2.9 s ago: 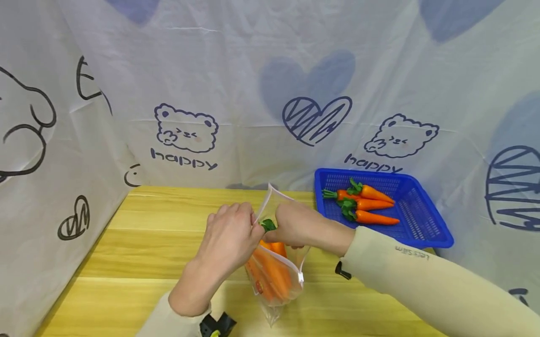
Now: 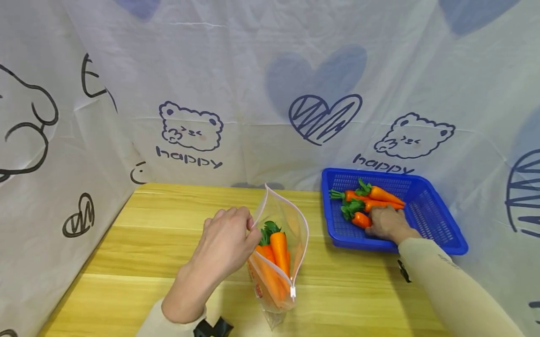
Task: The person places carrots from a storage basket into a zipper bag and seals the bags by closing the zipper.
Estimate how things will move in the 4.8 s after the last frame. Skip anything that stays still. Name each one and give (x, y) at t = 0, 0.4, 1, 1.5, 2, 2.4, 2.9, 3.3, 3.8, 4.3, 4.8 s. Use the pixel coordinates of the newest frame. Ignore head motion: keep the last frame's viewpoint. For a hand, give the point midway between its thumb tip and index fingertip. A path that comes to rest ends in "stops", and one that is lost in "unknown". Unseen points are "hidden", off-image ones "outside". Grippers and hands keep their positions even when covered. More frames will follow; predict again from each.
glossy orange carrot with leaves: (370, 225) (369, 224) (376, 207) (366, 205) (352, 211) (326, 238) (282, 247) (280, 252) (267, 253) stops
left hand: (250, 230) (251, 230) (250, 230) (251, 229) (251, 229) (256, 228) (259, 229) (254, 225) (246, 216) (250, 221) (250, 222)
right hand: (363, 223) (360, 222) (365, 205) (357, 206) (341, 210) (316, 230) (276, 228) (274, 233) (315, 196) (367, 197) (375, 204)

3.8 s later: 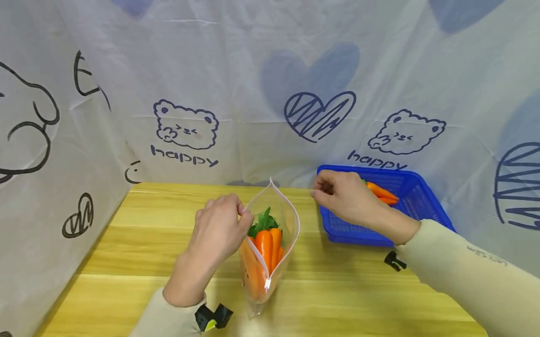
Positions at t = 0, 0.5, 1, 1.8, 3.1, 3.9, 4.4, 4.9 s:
clear zipper bag: (267, 250) (271, 250) (270, 248) (269, 249) (271, 248) (270, 249) (270, 254) (275, 260)
orange carrot with leaves: (385, 200) (385, 200) (374, 198) (364, 213) (367, 195) (338, 193) (315, 246) (285, 240)
left hand: (243, 214) (247, 218) (247, 219) (247, 221) (246, 221) (245, 219) (250, 219) (259, 222)
right hand: (311, 193) (362, 193) (369, 200) (355, 217) (356, 202) (336, 208) (308, 239) (285, 223)

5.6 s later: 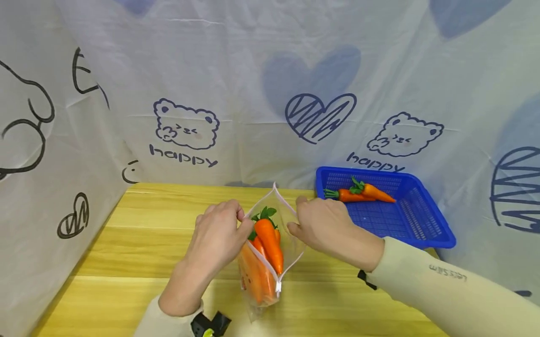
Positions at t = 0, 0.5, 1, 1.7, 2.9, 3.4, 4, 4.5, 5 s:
light orange carrot with leaves: (375, 193) (375, 193) (375, 193) hidden (373, 214) (388, 233) (384, 227) (381, 224) (380, 205)
right hand: (295, 222) (299, 220) (293, 219) (338, 193) (368, 203) (385, 219) (377, 224) (371, 222) (369, 204)

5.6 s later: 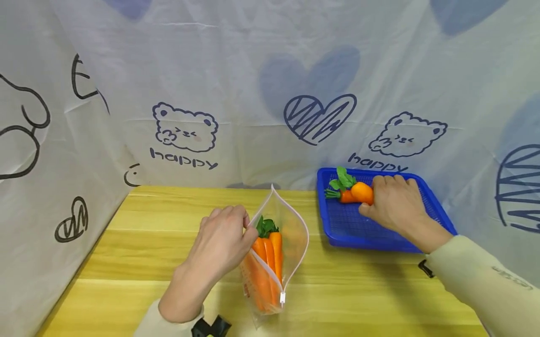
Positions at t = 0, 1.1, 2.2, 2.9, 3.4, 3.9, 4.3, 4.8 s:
light orange carrot with leaves: (374, 198) (301, 246) (278, 254) stops
orange carrot with short stalks: (351, 198) (351, 198) (351, 198) (351, 198) (351, 198) (351, 198) (352, 196) (354, 213)
left hand: (246, 228) (253, 229) (234, 227) stops
right hand: (362, 199) (295, 231) (305, 220) (304, 206) (342, 195) (356, 196) (349, 197) (350, 209)

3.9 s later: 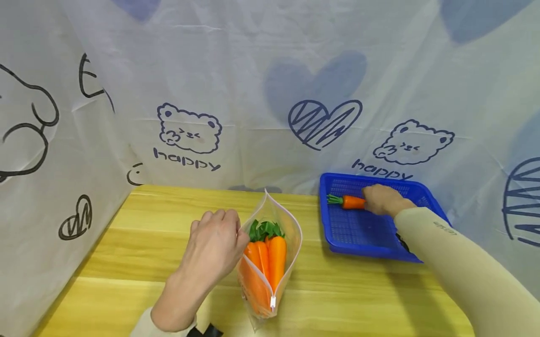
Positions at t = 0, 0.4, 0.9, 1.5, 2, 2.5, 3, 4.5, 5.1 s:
clear zipper bag: (267, 261) (267, 261) (267, 260) (268, 261) (270, 260) (274, 261) (274, 263) (277, 268) (273, 269)
orange carrot with short stalks: (358, 203) (355, 202) (356, 219) (359, 218) (367, 202) (379, 199) (370, 209) (277, 258) (269, 258)
left hand: (235, 231) (236, 230) (236, 231) (237, 230) (239, 232) (245, 231) (248, 231) (261, 231) (252, 232)
right hand: (359, 202) (352, 203) (353, 215) (351, 215) (359, 203) (363, 200) (354, 204) (275, 235) (274, 240)

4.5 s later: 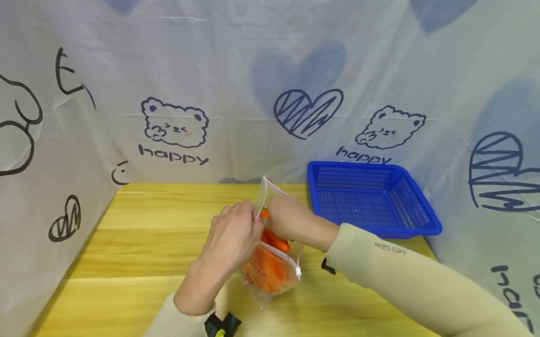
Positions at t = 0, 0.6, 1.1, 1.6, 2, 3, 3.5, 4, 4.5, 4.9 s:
clear zipper bag: (271, 251) (268, 252) (265, 246) (264, 250) (265, 247) (252, 255) stops
orange carrot with short stalks: (273, 235) (266, 234) (268, 236) (260, 239) (267, 238) (262, 233) (261, 231) hidden hidden hidden
left hand: (254, 218) (246, 220) (239, 220) (232, 201) (230, 203) (201, 236) (197, 229) (248, 225) (300, 219) (299, 218)
right hand: (267, 221) (266, 227) (289, 199) (276, 202) (308, 236) (299, 227) (301, 222) (303, 221) (309, 222) (309, 222)

